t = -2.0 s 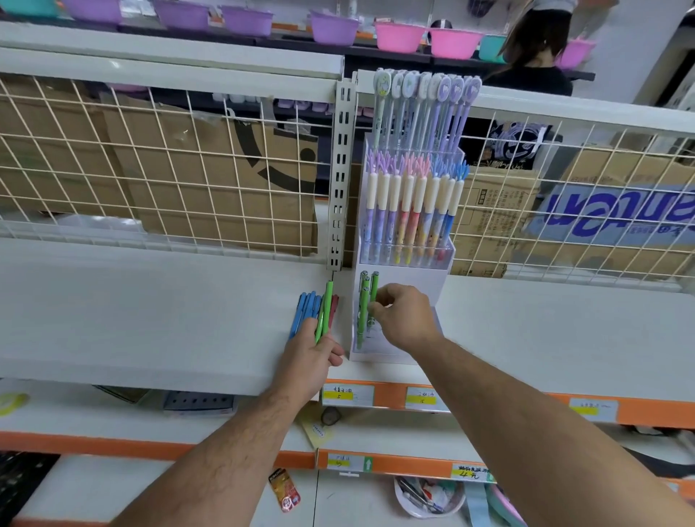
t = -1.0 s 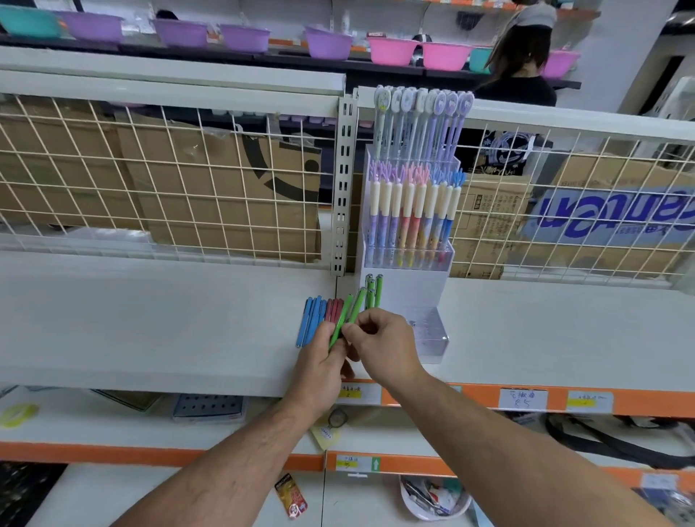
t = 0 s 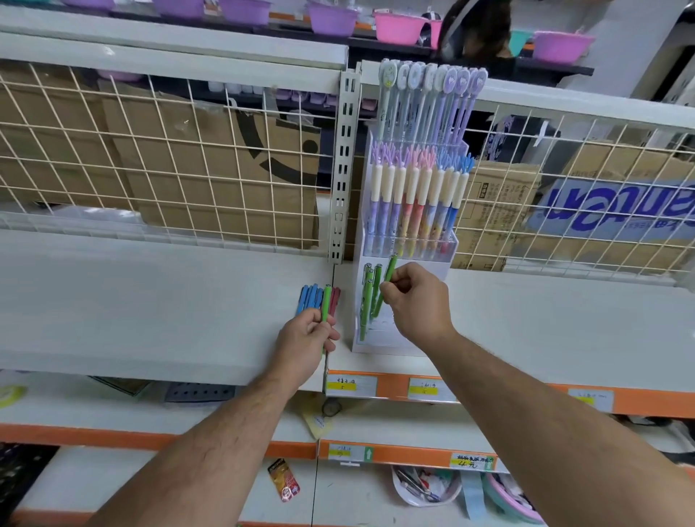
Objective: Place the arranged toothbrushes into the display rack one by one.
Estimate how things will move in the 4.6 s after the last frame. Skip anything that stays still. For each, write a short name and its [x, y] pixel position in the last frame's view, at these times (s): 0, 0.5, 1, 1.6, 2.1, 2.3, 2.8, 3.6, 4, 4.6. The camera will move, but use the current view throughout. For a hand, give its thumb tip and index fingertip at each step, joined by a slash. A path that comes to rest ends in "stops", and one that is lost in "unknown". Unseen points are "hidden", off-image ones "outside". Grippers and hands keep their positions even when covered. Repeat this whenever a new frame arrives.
green pen-like toothbrush: [383, 286] [375, 299] [376, 296] [379, 298] [379, 298] [379, 298] [379, 298] hidden hidden hidden
green pen-like toothbrush: [326, 304] [327, 304] [327, 305] [340, 311] [353, 321] [361, 321] [392, 289] [376, 306] stops
left hand: [321, 326]/[331, 327] [321, 324]/[331, 327] [322, 324]/[332, 326] [336, 332]/[346, 335] [355, 342]/[360, 339] [367, 341]/[367, 336] [334, 353]/[336, 342] [332, 353]/[333, 346] [331, 353]/[333, 346] [303, 325]/[294, 320]
right hand: [387, 283]/[390, 285] [378, 295]/[384, 298] [376, 298]/[383, 294] [342, 323]/[349, 325] [348, 328]/[358, 332] [358, 325]/[367, 317] [395, 281]/[397, 282] [382, 302]/[383, 300] [377, 308]/[384, 303] [332, 358]/[335, 360]

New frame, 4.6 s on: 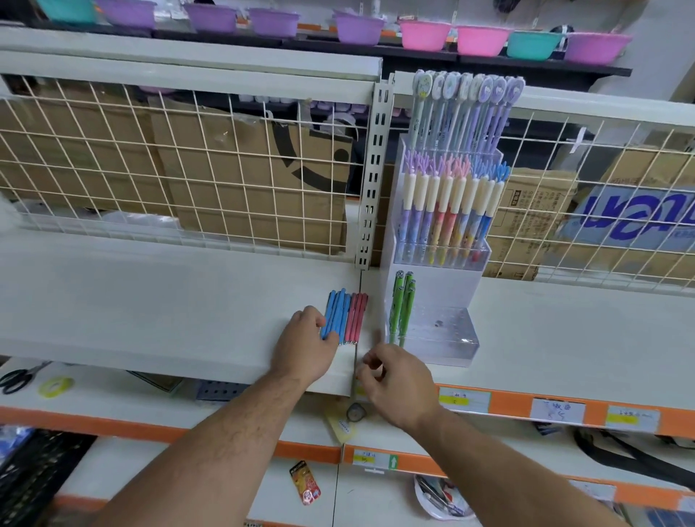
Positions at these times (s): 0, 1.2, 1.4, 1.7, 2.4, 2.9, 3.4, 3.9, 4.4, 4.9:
blue pen-like toothbrush: [328, 313] [322, 306] [313, 306] [315, 304] [402, 323] [468, 323] [447, 284] [424, 299] [424, 301] [439, 304]
blue pen-like toothbrush: [333, 314] [328, 308] [317, 308] [323, 305] [391, 326] [390, 315] [373, 301] [372, 301] [375, 302] [384, 313]
blue pen-like toothbrush: [339, 313] [334, 308] [323, 308] [330, 305] [379, 333] [373, 322] [358, 307] [358, 305] [360, 307] [364, 317]
left hand: [333, 330]/[324, 325] [321, 334]/[310, 321] [312, 335]/[304, 324] [313, 325]/[312, 328] [381, 346]/[390, 352] [371, 331]/[381, 337] [358, 320]/[366, 326] [359, 321]/[366, 326] [361, 322]/[367, 325] [368, 333]/[375, 333]
right hand: [362, 364]/[365, 366] [360, 369]/[360, 372] [361, 368]/[360, 371] [361, 363]/[357, 365] [397, 330]/[400, 331] [451, 311]/[453, 314] [437, 275]/[438, 277] [420, 293]/[417, 291] [421, 300]/[420, 290] [393, 326]/[402, 333]

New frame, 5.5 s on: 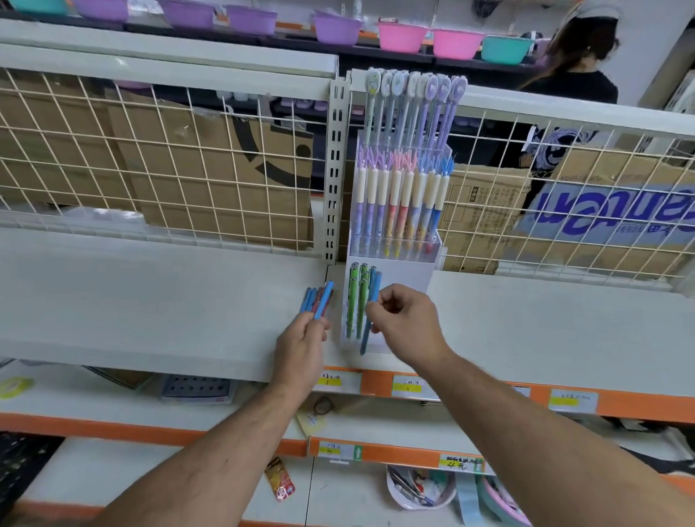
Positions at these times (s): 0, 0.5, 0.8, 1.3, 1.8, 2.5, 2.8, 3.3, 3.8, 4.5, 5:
blue pen-like toothbrush: [370, 313] [377, 280] [375, 280] [368, 294] [367, 300] [367, 300] [367, 300] [367, 300] hidden hidden hidden
blue pen-like toothbrush: [324, 301] [316, 303] [315, 303] [317, 304] [317, 314] [359, 324] [386, 289] [378, 292] [370, 307] stops
left hand: [320, 321]/[330, 330] [316, 322]/[324, 323] [317, 321]/[324, 323] [318, 322]/[325, 325] [321, 323]/[324, 329] [346, 339]/[355, 335] [321, 353]/[322, 348] [323, 352]/[322, 346] [322, 353]/[321, 347] [310, 323]/[315, 327] [334, 263]/[347, 253]
right hand: [372, 308]/[375, 313] [382, 278]/[382, 282] [380, 287]/[378, 293] [374, 296]/[374, 299] [376, 308]/[377, 317] [359, 312]/[365, 319] [389, 277]/[391, 284] [380, 284]/[380, 291] [375, 300]/[374, 305] [381, 308]/[383, 309] [397, 316]/[394, 317]

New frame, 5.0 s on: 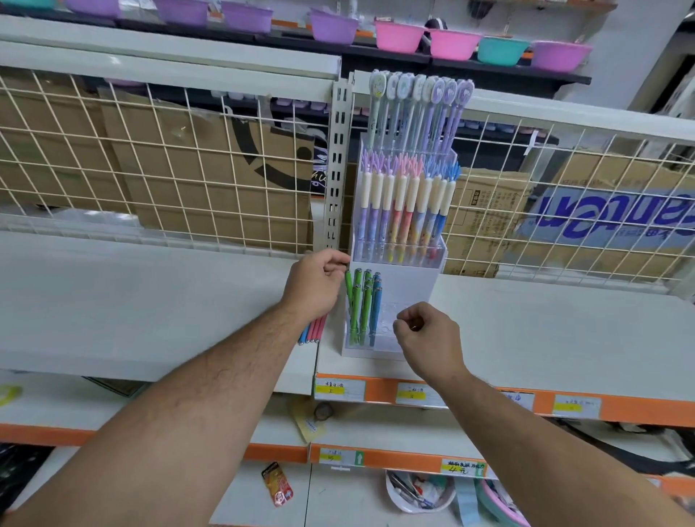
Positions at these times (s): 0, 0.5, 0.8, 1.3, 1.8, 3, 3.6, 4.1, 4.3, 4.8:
blue pen-like toothbrush: [302, 337] [302, 337] hidden hidden hidden [297, 298] [308, 310] [360, 345] [375, 363] [416, 287]
blue pen-like toothbrush: [306, 335] [306, 335] hidden hidden hidden [303, 299] [312, 307] [356, 367] [366, 362] [346, 324]
left hand: [337, 269]/[350, 258] [341, 272]/[350, 268] [351, 279]/[360, 273] [350, 281]/[358, 275] [345, 283]/[356, 273] [294, 327]/[292, 319] [307, 324]/[308, 335] [344, 361]/[350, 372] [343, 353]/[353, 363] [333, 330]/[337, 339]
right hand: [401, 322]/[398, 323] [401, 320]/[398, 322] [402, 320]/[398, 323] [400, 323]/[398, 323] [401, 323]/[398, 323] [356, 373]/[356, 372] [351, 355]/[348, 361] [354, 338]/[357, 339] [368, 335]/[370, 334] [415, 274]/[417, 281]

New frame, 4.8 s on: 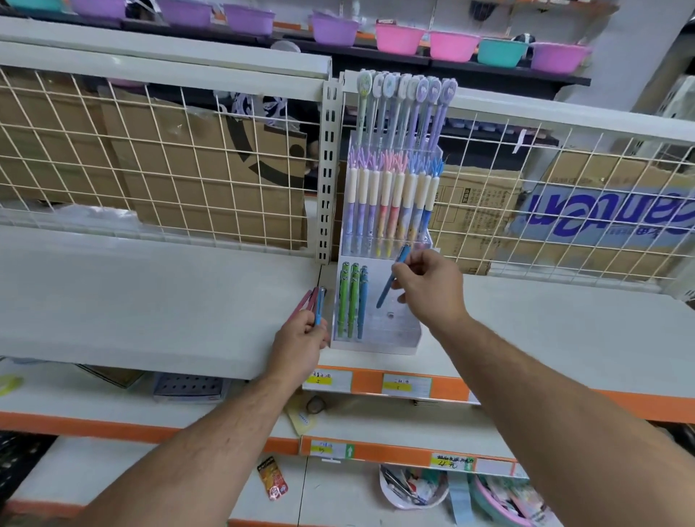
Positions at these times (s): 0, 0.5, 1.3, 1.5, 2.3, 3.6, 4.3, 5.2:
blue pen-like toothbrush: [392, 276] [376, 273] [370, 287] stops
blue pen-like toothbrush: [319, 308] [317, 298] [317, 299] [318, 298] [338, 321] [370, 296] [369, 297] [364, 299]
left hand: [322, 322]/[325, 331] [319, 321]/[326, 325] [319, 325]/[327, 327] [319, 326]/[326, 329] [338, 341]/[347, 341] [320, 358]/[319, 352] [320, 358]/[318, 350] [317, 320]/[288, 308]
right hand: [400, 268]/[401, 274] [380, 265]/[381, 270] [373, 282]/[377, 285] [373, 285]/[375, 286] [342, 327]/[343, 325] [380, 291]/[380, 292] [378, 294]/[379, 293] [355, 361]/[356, 364]

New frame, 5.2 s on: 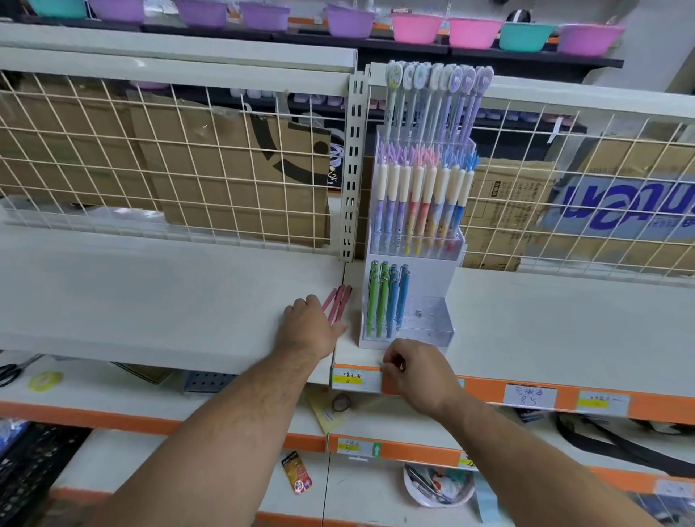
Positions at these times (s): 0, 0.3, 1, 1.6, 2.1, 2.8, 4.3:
red pen-like toothbrush: [343, 303] [344, 297] [343, 303] [336, 305] [393, 339] [431, 300] [430, 284]
bunch of red pen-like toothbrushes: [332, 302] [335, 300] [331, 303] [324, 311] [363, 326] [342, 306] [349, 308]
left hand: [344, 319]/[315, 307] [332, 327]/[318, 312] [323, 330]/[312, 315] [324, 329]/[333, 334] [358, 343]/[369, 349] [342, 324]/[351, 329] [345, 326]/[354, 332]
right hand: [386, 361]/[386, 364] [385, 361]/[384, 363] [385, 359]/[383, 363] [370, 342]/[373, 352] [384, 303]/[387, 312] [425, 276]/[427, 279] [419, 270]/[422, 273]

